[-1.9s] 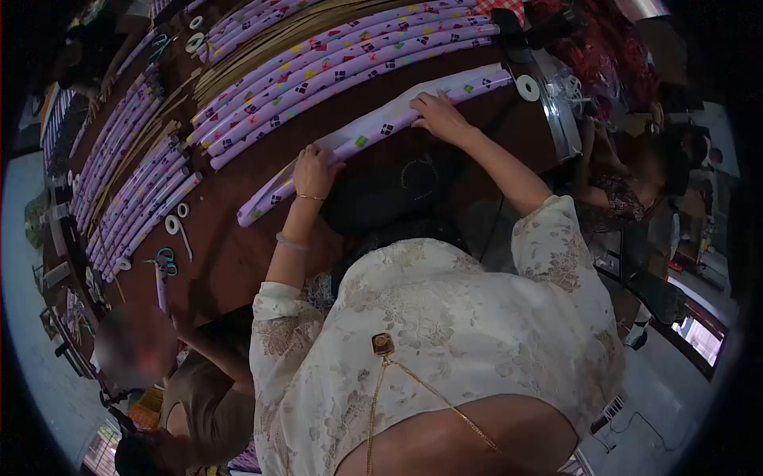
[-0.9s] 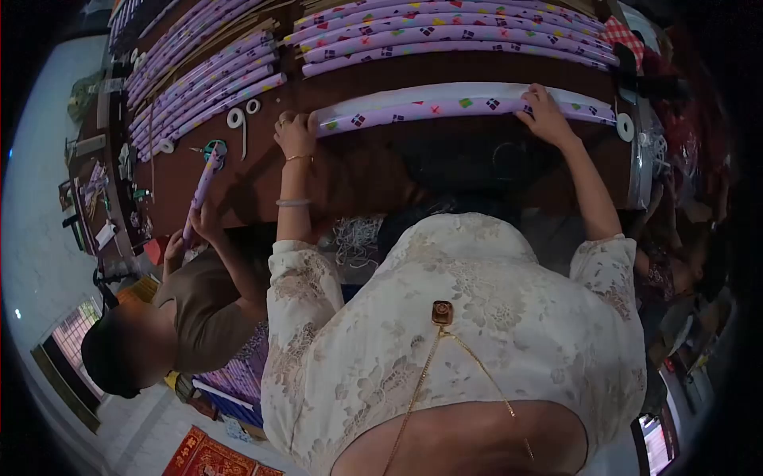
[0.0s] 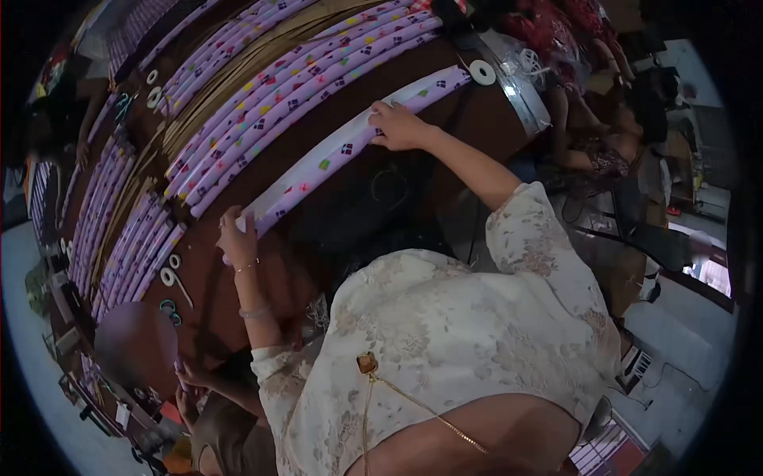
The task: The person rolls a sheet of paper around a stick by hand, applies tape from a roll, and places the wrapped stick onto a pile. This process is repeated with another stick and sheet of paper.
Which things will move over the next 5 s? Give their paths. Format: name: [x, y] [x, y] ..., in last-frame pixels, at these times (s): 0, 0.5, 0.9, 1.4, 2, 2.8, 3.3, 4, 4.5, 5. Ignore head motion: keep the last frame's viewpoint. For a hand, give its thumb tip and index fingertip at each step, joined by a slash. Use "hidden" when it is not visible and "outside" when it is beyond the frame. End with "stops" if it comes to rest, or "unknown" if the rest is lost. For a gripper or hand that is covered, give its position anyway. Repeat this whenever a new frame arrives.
purple patterned wrapping paper roll: [340, 151] [337, 155] [328, 159] [317, 161] [311, 169] [272, 192] [279, 204] [294, 214] [296, 208] [282, 218]
left hand: [249, 215]/[239, 208] [291, 209]/[277, 194] [286, 210]/[268, 201] [269, 207]/[258, 201] [260, 194]/[266, 184] [169, 228]/[183, 213] [174, 231]/[186, 213] [177, 241]/[185, 230] [170, 235]/[178, 220] [149, 244]/[156, 220]
right hand: [376, 140]/[375, 122] [375, 142]/[374, 123] [376, 136]/[369, 115] [395, 119]/[387, 105] [373, 152]/[362, 146] [455, 136]/[446, 117] [447, 152]/[439, 160] [439, 168]/[422, 171] [438, 164]/[427, 159] [449, 175]/[445, 167]

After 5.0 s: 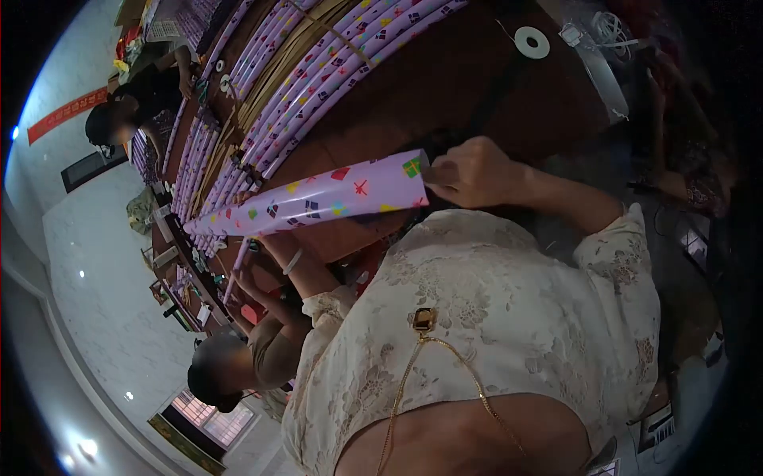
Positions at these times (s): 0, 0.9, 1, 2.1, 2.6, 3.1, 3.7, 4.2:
purple patterned wrapping paper roll: [305, 202] [297, 203] [296, 187] [301, 166] [347, 141] [361, 141] [381, 142] [418, 121]
left hand: [225, 204]/[229, 189] [215, 202]/[215, 188] [217, 184]/[220, 166] [278, 179]/[295, 172] [308, 165]/[307, 164] [335, 155]/[315, 139] [362, 150]/[336, 130] [384, 146]/[350, 117]
right hand: [434, 187]/[433, 177] [431, 174]/[420, 179] [423, 162]/[422, 156] [379, 152]/[366, 126] [419, 108]/[396, 90] [429, 114]/[410, 101] [468, 104]/[447, 95] [494, 97]/[479, 86]

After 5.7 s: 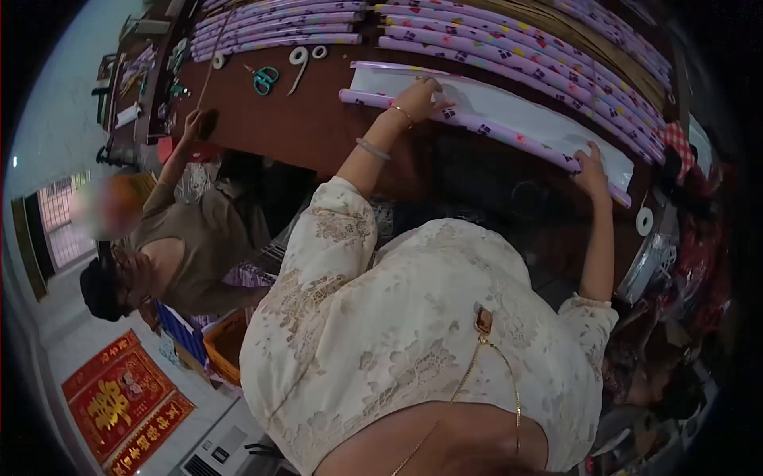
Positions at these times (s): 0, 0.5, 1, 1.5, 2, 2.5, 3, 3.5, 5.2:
purple patterned wrapping paper roll: [496, 124] [485, 116] [491, 120] [503, 124] [532, 134] [534, 134] [509, 112] [457, 92] [423, 74]
left hand: [448, 114]/[437, 92] [336, 93]/[325, 93] [360, 96]/[351, 91] [363, 99]/[351, 90] [466, 127]/[471, 109] [476, 137]/[481, 121] [499, 143]/[483, 123] [399, 59]/[412, 60] [350, 35]/[364, 31]
right hand: [575, 176]/[575, 160] [580, 178]/[582, 162] [580, 175]/[582, 159] [583, 176]/[584, 161] [583, 178]/[584, 165] [581, 175]/[584, 158] [571, 151]/[569, 132] [499, 149]/[500, 132] [525, 193]/[525, 193]

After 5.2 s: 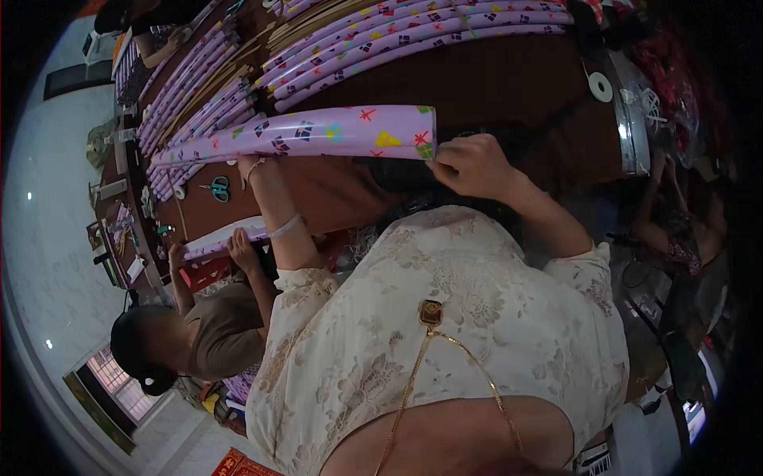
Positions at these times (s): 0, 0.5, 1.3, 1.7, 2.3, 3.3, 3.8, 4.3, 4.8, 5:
purple patterned wrapping paper roll: [293, 134] [289, 136] [290, 131] [289, 130] [291, 134] [283, 126] [271, 117] [251, 108] [280, 105] [304, 100]
left hand: [236, 136]/[245, 123] [233, 134]/[240, 128] [225, 141]/[232, 129] [228, 141]/[232, 129] [228, 140]/[233, 130] [227, 134]/[236, 124] [250, 123]/[250, 118] [261, 114]/[255, 113] [283, 95]/[280, 96] [302, 98]/[302, 98]
right hand: [434, 171]/[436, 170] [432, 184]/[437, 189] [441, 162]/[450, 189] [459, 128]/[464, 155] [454, 134]/[452, 188] [459, 128]/[454, 158] [499, 117]/[498, 125] [499, 107]/[499, 114] [419, 135]/[403, 125] [400, 106]/[397, 61]

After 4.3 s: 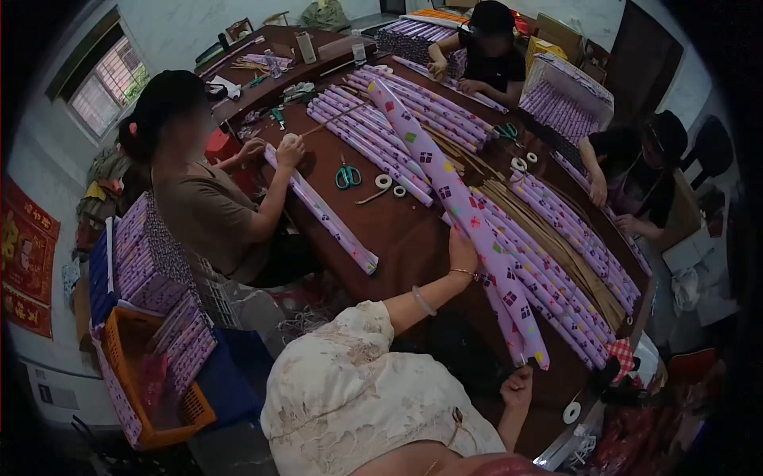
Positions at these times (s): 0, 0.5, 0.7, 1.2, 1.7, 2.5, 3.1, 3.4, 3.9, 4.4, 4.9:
purple patterned wrapping paper roll: [467, 214] [484, 243] [494, 261] [493, 275] [505, 311] [490, 309] [496, 318] [497, 319] [493, 314] [471, 290] [469, 294]
left hand: [471, 229]/[468, 221] [485, 237]/[479, 232] [493, 257]/[487, 253] [494, 270]/[490, 265] [494, 316]/[503, 307] [467, 307]/[477, 298] [466, 313]/[479, 303] [467, 313]/[476, 303] [473, 310]/[479, 302] [420, 239]/[420, 216] [400, 225]/[378, 220]
right hand: [529, 368]/[526, 371] [506, 343]/[510, 332] [514, 322]/[540, 308] [505, 327]/[517, 317] [513, 349]/[521, 339] [512, 353]/[518, 341] [507, 355]/[514, 347] [508, 356]/[517, 346] stops

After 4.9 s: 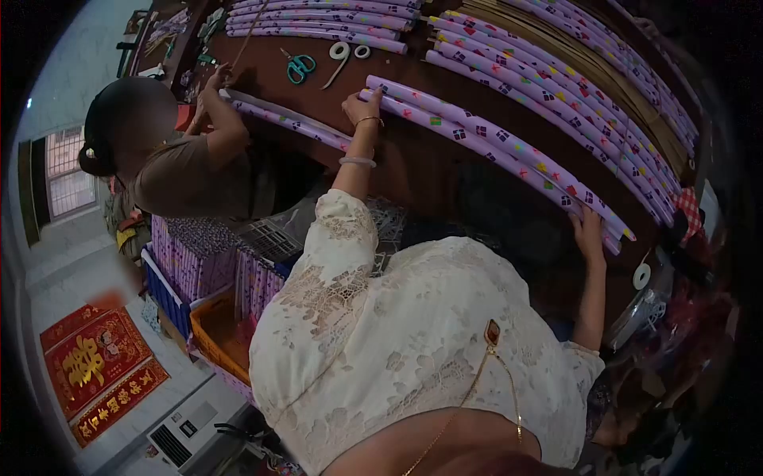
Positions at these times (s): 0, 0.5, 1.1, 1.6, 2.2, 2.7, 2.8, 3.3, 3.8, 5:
purple patterned wrapping paper roll: [501, 145] [521, 164] [522, 164] [521, 170] [520, 168] [516, 163] [514, 164] [508, 162] [519, 170] [531, 171]
left hand: [382, 88]/[356, 94] [415, 113]/[409, 103] [434, 134]/[441, 120] [429, 131]/[434, 124] [431, 135]/[433, 124] [429, 132]/[432, 127] [430, 134]/[432, 127] [428, 135]/[434, 125] [433, 139]/[439, 119] [431, 131]/[431, 121]
right hand: [573, 215]/[580, 199] [574, 215]/[583, 203] [579, 227]/[590, 214] [586, 237]/[595, 230] [588, 237]/[594, 226] [589, 236]/[595, 225] [589, 236]/[595, 226] [592, 235]/[599, 223] [587, 237]/[596, 229] [597, 233]/[603, 226]

